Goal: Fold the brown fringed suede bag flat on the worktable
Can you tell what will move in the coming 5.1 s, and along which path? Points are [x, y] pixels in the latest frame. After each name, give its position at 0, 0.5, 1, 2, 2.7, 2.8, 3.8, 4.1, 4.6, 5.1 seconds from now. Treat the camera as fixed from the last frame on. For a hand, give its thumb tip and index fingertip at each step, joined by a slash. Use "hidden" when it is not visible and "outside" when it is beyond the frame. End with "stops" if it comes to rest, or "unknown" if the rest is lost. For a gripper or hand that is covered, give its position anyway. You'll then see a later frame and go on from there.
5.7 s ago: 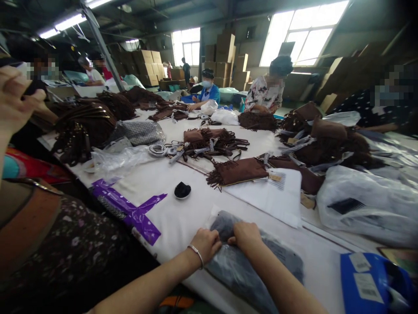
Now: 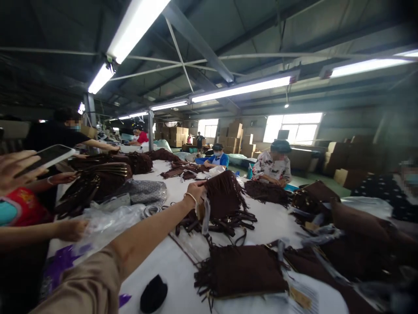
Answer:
brown fringed suede bag: [223, 197] outside outside outside outside outside outside outside outside outside
left hand: [210, 185]/[210, 182] outside outside outside outside outside outside outside outside outside

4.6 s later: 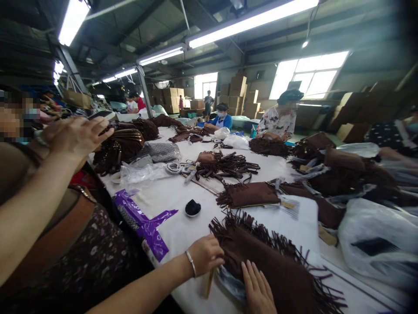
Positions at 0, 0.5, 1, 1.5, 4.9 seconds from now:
brown fringed suede bag: [269, 266] [267, 265] [267, 273] [272, 272] [263, 280]
left hand: [225, 269]/[224, 264] [201, 233]/[211, 229] [207, 259]/[208, 256] [222, 256]/[216, 269] [251, 275]/[255, 259]
right hand: [256, 290]/[245, 267] [255, 291]/[245, 267] [257, 291]/[245, 266] [258, 293]/[247, 267] [245, 310]/[233, 290]

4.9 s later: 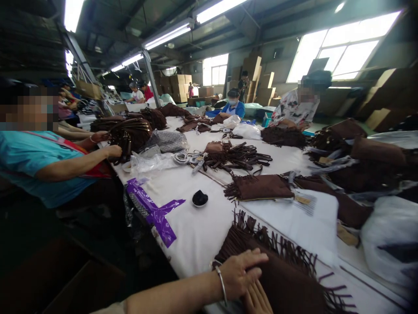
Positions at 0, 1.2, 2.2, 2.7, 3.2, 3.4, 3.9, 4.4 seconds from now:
brown fringed suede bag: [271, 275] [275, 284] [275, 282] [278, 284] [275, 283] [275, 285] [278, 282] [280, 285]
left hand: [259, 270]/[264, 254] outside outside outside outside outside outside outside
right hand: [250, 299]/[238, 280] outside outside outside outside/[320, 310] stops

